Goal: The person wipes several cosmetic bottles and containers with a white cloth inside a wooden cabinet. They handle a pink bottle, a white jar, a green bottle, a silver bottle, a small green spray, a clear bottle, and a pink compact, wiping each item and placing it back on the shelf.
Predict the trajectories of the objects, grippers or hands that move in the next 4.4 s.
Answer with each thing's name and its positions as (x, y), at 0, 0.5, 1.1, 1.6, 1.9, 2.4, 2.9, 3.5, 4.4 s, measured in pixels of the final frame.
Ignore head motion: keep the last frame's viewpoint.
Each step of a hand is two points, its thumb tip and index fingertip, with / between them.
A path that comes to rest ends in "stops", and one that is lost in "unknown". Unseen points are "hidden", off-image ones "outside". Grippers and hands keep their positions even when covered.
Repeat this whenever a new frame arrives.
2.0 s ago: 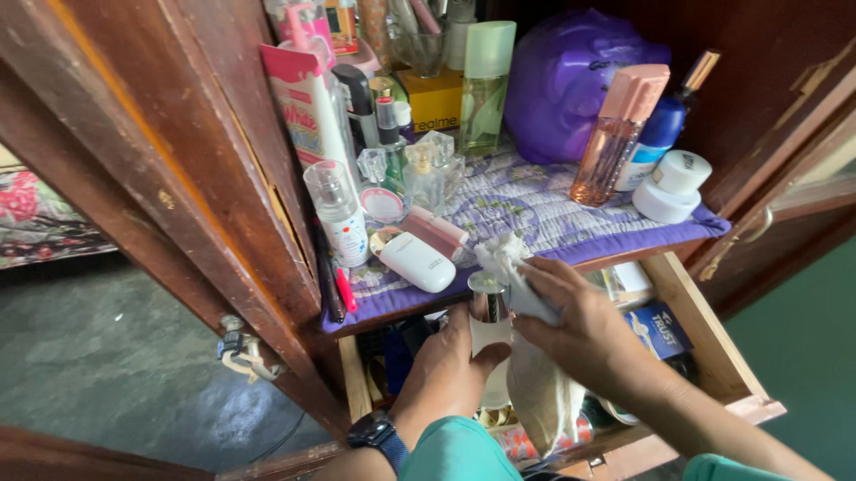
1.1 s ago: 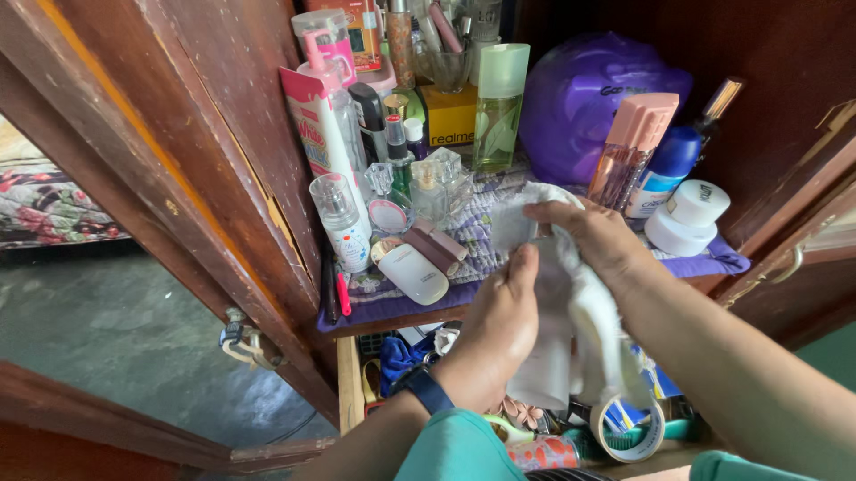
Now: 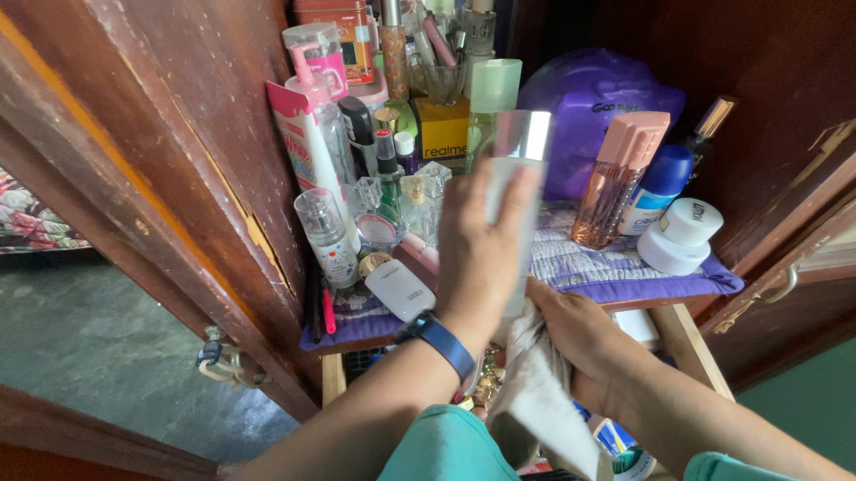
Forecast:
white cloth: (538, 387) (548, 303) (525, 342) (519, 361) (531, 337) (549, 282) (551, 295) (534, 343) (515, 366)
frosted bottle with silver cap: (514, 211) (515, 290) (495, 243) (492, 221) (484, 246) (495, 307) (492, 309) (496, 272) (481, 243)
left hand: (531, 183)/(501, 163) (527, 213)/(516, 239) (475, 168)/(489, 181) (512, 173)/(455, 174) (467, 183)/(482, 195) (515, 224)/(530, 266) (533, 263)/(518, 278) (499, 194)/(513, 239) (425, 134)/(460, 153)
right hand: (525, 277)/(497, 308) (527, 188)/(510, 197) (528, 206)/(490, 229) (532, 235)/(493, 265) (516, 251)/(522, 278) (547, 178)/(518, 202) (550, 208)/(529, 214) (531, 191)/(495, 201) (501, 229)/(452, 275)

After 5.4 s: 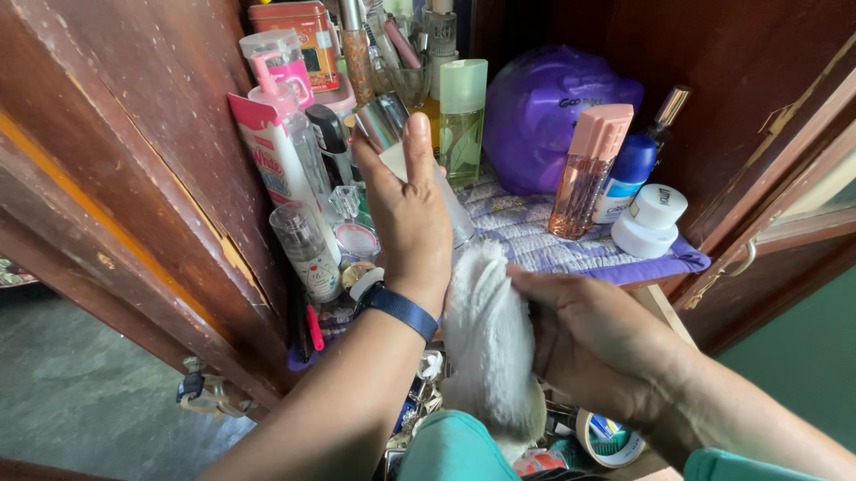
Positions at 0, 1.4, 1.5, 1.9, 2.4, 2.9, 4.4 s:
white cloth: (488, 341) (520, 359) (518, 362) (503, 322) (522, 309) stops
frosted bottle with silver cap: (417, 174) (476, 226) (462, 209) (481, 167) (462, 142) (432, 135) (422, 123)
left hand: (415, 120)/(374, 111) (502, 152)/(491, 171) (473, 132)/(466, 153) (516, 183)/(472, 159) (480, 140)/(446, 117) (449, 124)/(412, 100) (432, 134)/(408, 101)
right hand: (522, 265)/(482, 275) (524, 219)/(482, 248) (519, 243)/(474, 282) (507, 242)/(487, 250) (504, 227)/(512, 208) stops

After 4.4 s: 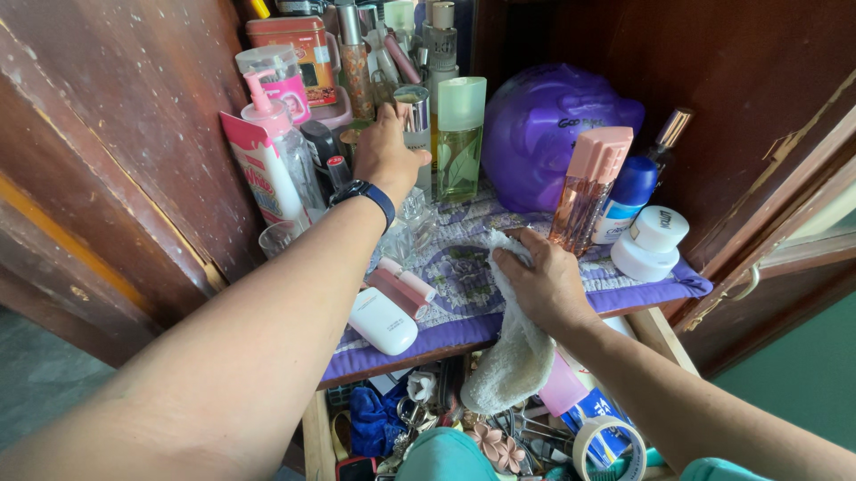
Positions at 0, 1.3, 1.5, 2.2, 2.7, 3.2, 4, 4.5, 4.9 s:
white cloth: (514, 337) (515, 341) (516, 341) (492, 309) (451, 306) (420, 261) (436, 195) (516, 263) (531, 362)
small green spray bottle: (340, 178) (340, 178) (340, 178) (340, 178) (340, 178) (343, 208) (374, 140) (442, 249) (480, 290)
left hand: (426, 155)/(402, 122) (430, 147)/(374, 87) (432, 149)/(372, 91) (492, 346)/(465, 294) (436, 334)/(424, 319) (410, 330)/(413, 324) (390, 272)/(378, 251) (457, 241)/(462, 252) (453, 259)/(493, 291)
right hand: (497, 253)/(506, 238) (499, 255)/(508, 238) (500, 255)/(508, 240) (479, 229)/(469, 230) (433, 266)/(407, 241) (327, 188)/(358, 175) (395, 98)/(416, 91) (529, 158)/(506, 154) (507, 220)/(481, 249)

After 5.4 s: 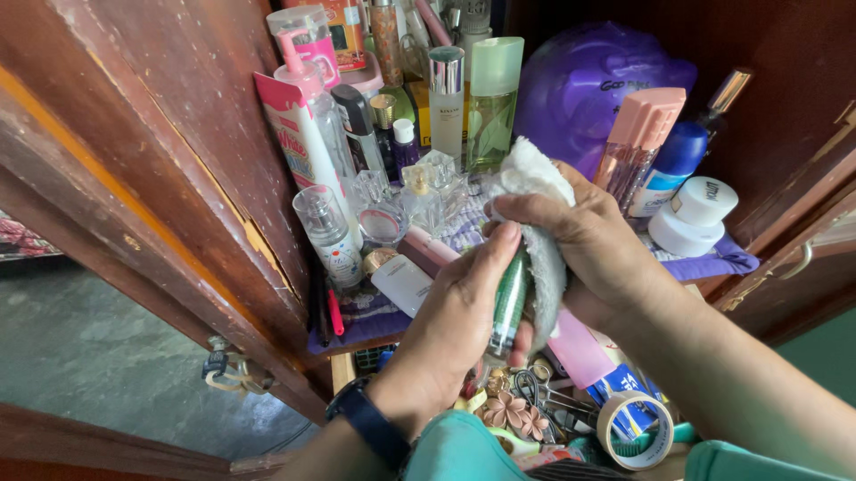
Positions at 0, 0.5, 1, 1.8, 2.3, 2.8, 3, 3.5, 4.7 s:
white cloth: (540, 227) (545, 232) (566, 279) (570, 283) (537, 289) (552, 220) (572, 234) (572, 260) (523, 266)
small green spray bottle: (510, 283) (505, 256) (500, 270) (498, 241) (479, 240) (499, 232) (513, 238) (512, 215) (470, 175)
left hand: (508, 229)/(535, 286) (547, 283)/(540, 282) (546, 282)/(541, 294) (469, 198)/(540, 257) (453, 187)/(509, 264) (530, 209)/(522, 239) (557, 245)/(542, 222) (546, 209)/(528, 206) (468, 130)/(505, 142)
right hand: (511, 200)/(503, 178) (518, 179)/(497, 203) (552, 212)/(508, 227) (570, 195)/(533, 196) (543, 192)/(506, 200) (547, 143)/(520, 147) (559, 136)/(534, 160) (575, 154)/(545, 172) (521, 191)/(490, 184)

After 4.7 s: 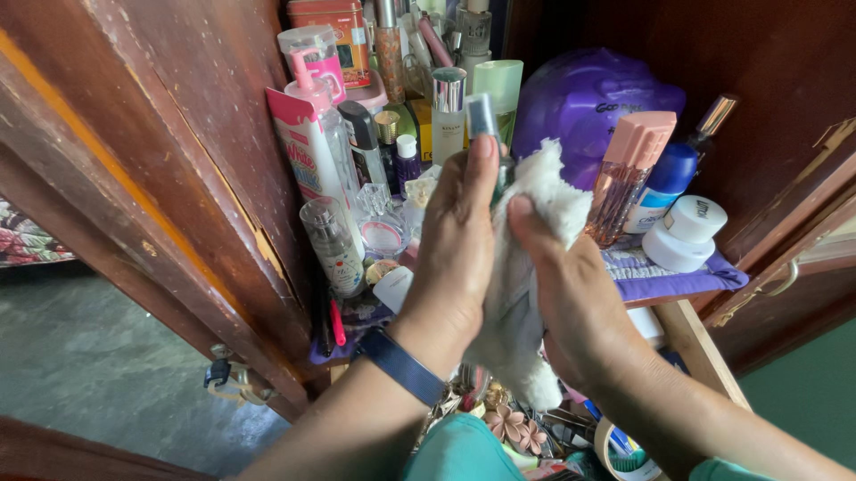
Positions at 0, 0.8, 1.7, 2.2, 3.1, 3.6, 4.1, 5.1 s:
white cloth: (524, 274) (536, 313) (536, 323) (529, 306) (536, 312) (536, 316) (538, 316) (532, 337)
small green spray bottle: (492, 184) (514, 227) (523, 237) (503, 237) (521, 242) (507, 256) (508, 245) (509, 216)
left hand: (473, 145)/(506, 157) (512, 189)/(529, 183) (536, 208)/(542, 192) (512, 233)/(485, 211) (532, 247)/(516, 198) (526, 245)/(503, 203) (520, 232)/(500, 196) (507, 196)/(506, 210)
right hand: (523, 203)/(492, 197) (542, 196)/(506, 204) (541, 204)/(507, 215) (556, 215)/(516, 222) (545, 207)/(514, 216) (538, 222)/(511, 224) (539, 210)/(509, 218) (554, 213)/(516, 233)

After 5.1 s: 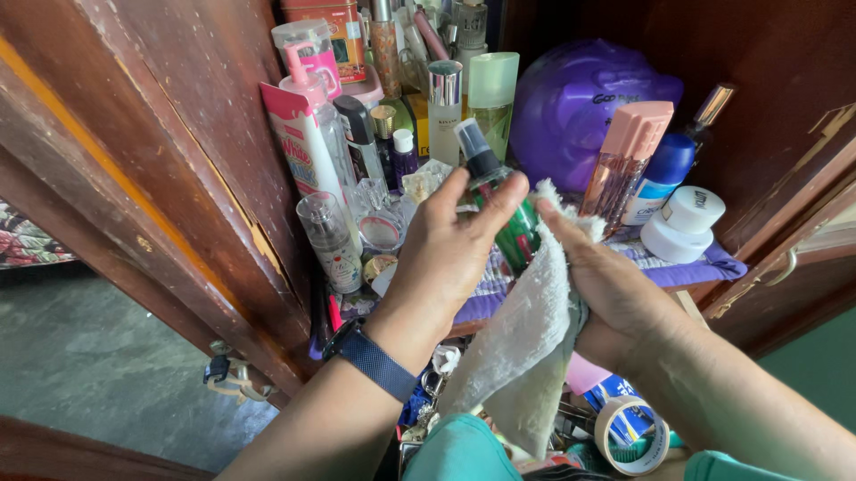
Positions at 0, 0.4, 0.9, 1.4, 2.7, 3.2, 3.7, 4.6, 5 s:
white cloth: (528, 327) (544, 293) (541, 303) (546, 277) (537, 292) (557, 294) (500, 309) (532, 305) (519, 294)
small green spray bottle: (504, 207) (479, 202) (509, 209) (526, 212) (493, 231) (514, 241) (470, 194) (517, 205) (467, 180)
left hand: (502, 187)/(501, 201) (451, 176)/(476, 159) (517, 205)/(508, 173) (525, 197)/(525, 168) (457, 182)/(498, 206) (476, 186)/(515, 211) (441, 165)/(475, 180) (484, 179)/(522, 173) (432, 151)/(469, 155)
right hand: (549, 204)/(512, 224) (577, 175)/(534, 190) (552, 194)/(531, 190) (565, 177)/(537, 171) (549, 191)/(521, 196) (547, 191)/(519, 199) (488, 259)/(470, 243) (557, 223)/(522, 234) (526, 236)/(505, 227)

